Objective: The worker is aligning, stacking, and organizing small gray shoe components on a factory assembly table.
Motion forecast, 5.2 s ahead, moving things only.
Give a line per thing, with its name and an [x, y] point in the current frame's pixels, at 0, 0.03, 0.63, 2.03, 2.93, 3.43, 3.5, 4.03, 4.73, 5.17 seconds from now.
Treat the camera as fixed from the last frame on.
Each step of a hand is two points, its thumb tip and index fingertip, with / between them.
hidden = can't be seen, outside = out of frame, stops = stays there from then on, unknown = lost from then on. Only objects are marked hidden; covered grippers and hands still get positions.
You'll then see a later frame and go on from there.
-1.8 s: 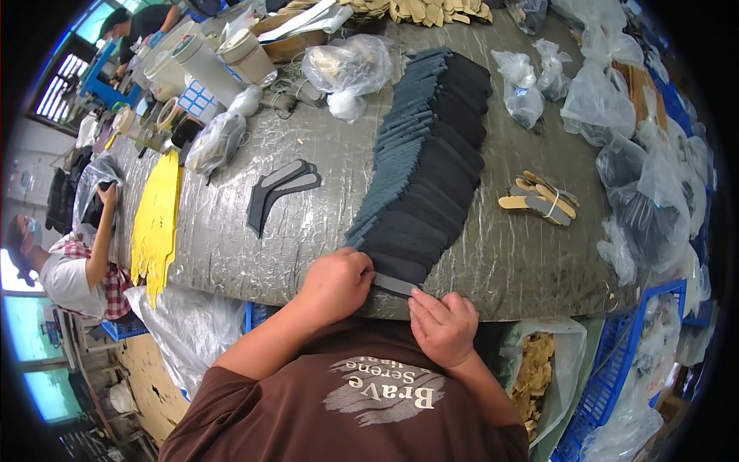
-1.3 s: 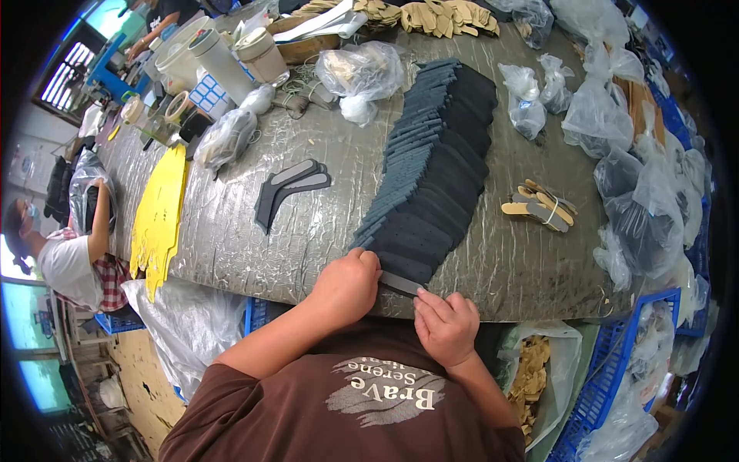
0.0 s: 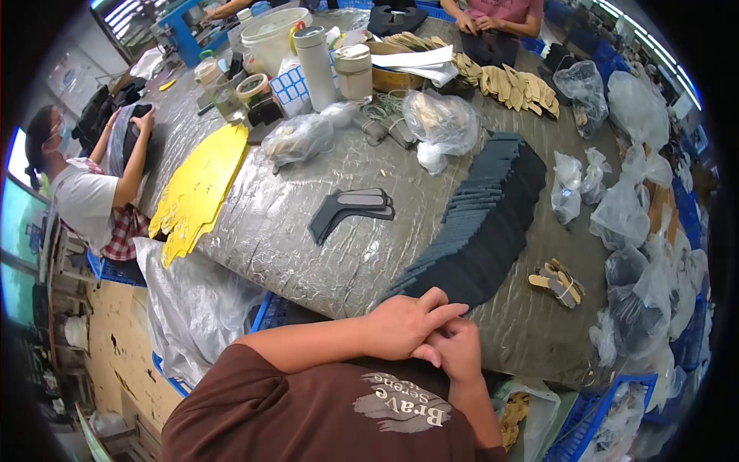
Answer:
gray strip: hidden hidden [428, 321] [427, 311] [430, 311] [363, 206] stops
gray strip: hidden hidden hidden hidden hidden hidden hidden hidden [425, 345] [429, 286]
dark L-shaped fabric piece: hidden hidden [419, 306] [419, 306] [422, 312] [343, 212] stops
left hand: [436, 368]/[459, 307] [435, 371]/[459, 309] [432, 319]/[446, 306] [408, 298]/[401, 297] [409, 299]/[404, 296] [347, 210]/[338, 193] [352, 211]/[341, 188] [437, 355]/[456, 291] [430, 320]/[445, 311] [407, 275]/[406, 273]
right hand: [425, 328]/[423, 327] [424, 329]/[422, 327] [436, 328]/[437, 327] [437, 340]/[440, 330] [439, 337]/[441, 329] [438, 321]/[443, 307] [435, 320]/[438, 308] [424, 322]/[419, 319] [439, 320]/[437, 314] [479, 328]/[484, 328]

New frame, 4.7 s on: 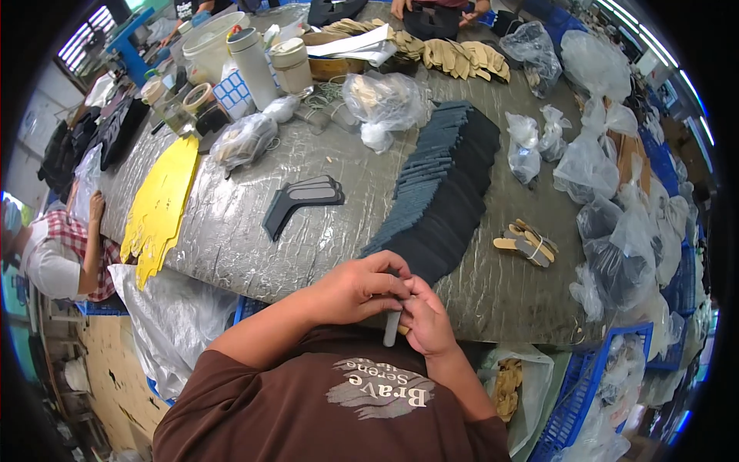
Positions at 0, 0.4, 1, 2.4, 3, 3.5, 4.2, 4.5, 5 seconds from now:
gray strip: [393, 325] [390, 264] [397, 286] [311, 200] stops
gray strip: hidden hidden hidden hidden hidden [411, 317] [395, 276] stops
left hand: [393, 298]/[406, 287] [366, 257]/[365, 255] [380, 275]/[375, 273] [403, 325]/[408, 259] [406, 345]/[423, 280] [389, 302]/[394, 293] [371, 269]/[368, 269] stops
right hand: [404, 298]/[400, 292] [450, 300]/[455, 299] [415, 320]/[412, 309] [388, 297]/[385, 288] [383, 303]/[381, 297] [419, 293]/[417, 292] [409, 305]/[411, 293] stops

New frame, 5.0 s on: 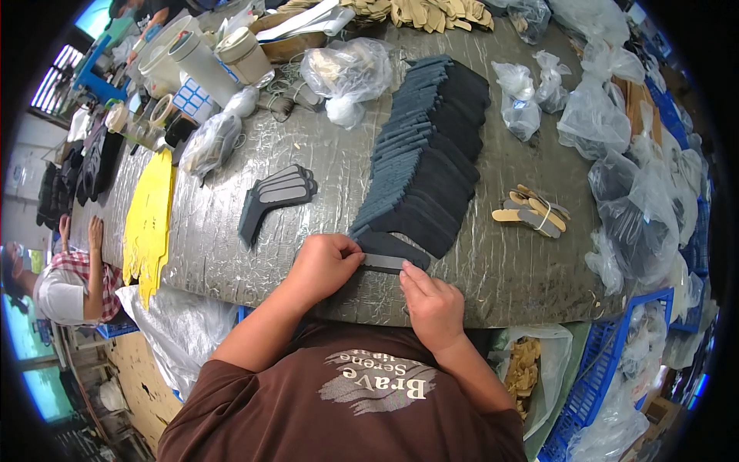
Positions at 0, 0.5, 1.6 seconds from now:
gray strip: [385, 262] [382, 260] [278, 201]
dark L-shaped fabric piece: [376, 246] [371, 246] [251, 216]
left hand: [359, 257]/[354, 255] [354, 249]/[348, 247] [398, 345]/[410, 263]
right hand: [407, 290]/[405, 279] [407, 287]/[408, 275] [377, 299]/[374, 295]

